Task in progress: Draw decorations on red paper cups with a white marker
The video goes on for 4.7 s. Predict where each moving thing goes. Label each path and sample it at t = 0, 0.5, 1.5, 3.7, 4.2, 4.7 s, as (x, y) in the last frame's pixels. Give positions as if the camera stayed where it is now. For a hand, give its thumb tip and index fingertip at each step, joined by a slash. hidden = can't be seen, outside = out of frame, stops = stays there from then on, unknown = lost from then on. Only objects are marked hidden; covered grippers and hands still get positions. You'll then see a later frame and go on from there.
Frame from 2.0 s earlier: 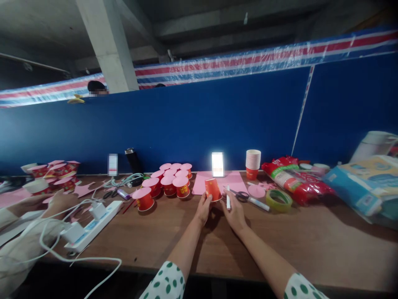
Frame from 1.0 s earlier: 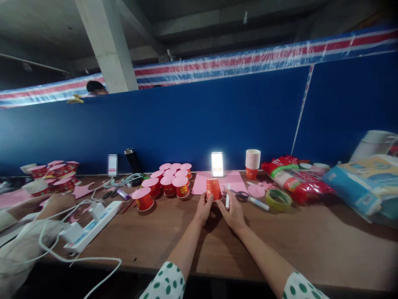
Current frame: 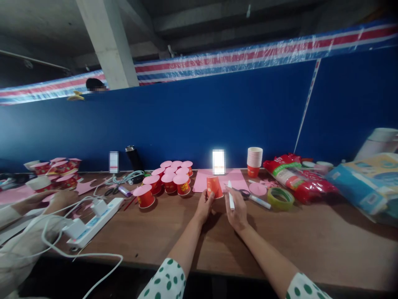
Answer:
white marker: (231, 198) (227, 199) stops
left hand: (214, 192)/(213, 189) (207, 189)/(210, 188) (205, 188)/(212, 188) (209, 190)/(212, 193) stops
right hand: (227, 196)/(225, 187) (225, 200)/(221, 192) (223, 200)/(219, 190) (222, 202)/(219, 199) stops

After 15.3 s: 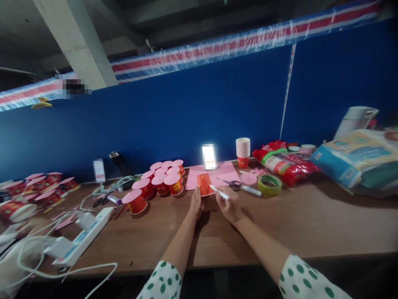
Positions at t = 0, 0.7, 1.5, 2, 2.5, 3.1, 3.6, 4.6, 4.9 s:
left hand: (197, 185)/(205, 184) (198, 185)/(206, 184) (198, 186)/(206, 183) (200, 186)/(207, 185) (203, 186)/(207, 184) (204, 186)/(209, 184) (207, 187)/(209, 185) stops

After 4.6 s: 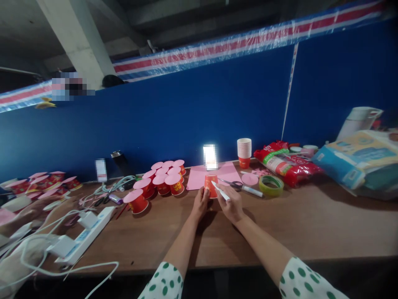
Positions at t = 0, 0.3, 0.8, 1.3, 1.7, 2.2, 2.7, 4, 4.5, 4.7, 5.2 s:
red paper cup: (211, 187) (211, 187) (212, 186) (212, 187) (211, 186) (211, 187) (208, 185) (206, 184) stops
left hand: (209, 188)/(211, 187) (209, 188)/(211, 187) (208, 188)/(211, 187) (209, 189)/(212, 188) (208, 189)/(211, 188) (209, 188)/(211, 188) (204, 187)/(208, 185) (205, 188)/(205, 185) (206, 187)/(206, 185) (203, 186)/(203, 184) (206, 188)/(202, 185)

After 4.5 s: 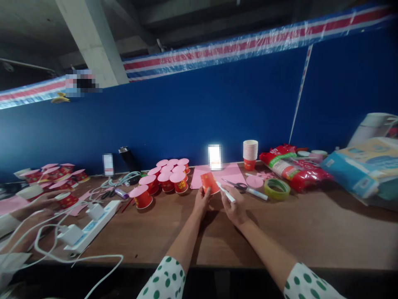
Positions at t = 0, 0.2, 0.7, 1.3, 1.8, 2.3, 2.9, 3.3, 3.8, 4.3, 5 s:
left hand: (210, 187)/(210, 185) (207, 186)/(208, 184) (210, 188)/(206, 184) (212, 190)/(208, 185) (212, 190)/(209, 185) (215, 191)/(211, 185) (217, 193)/(214, 186) stops

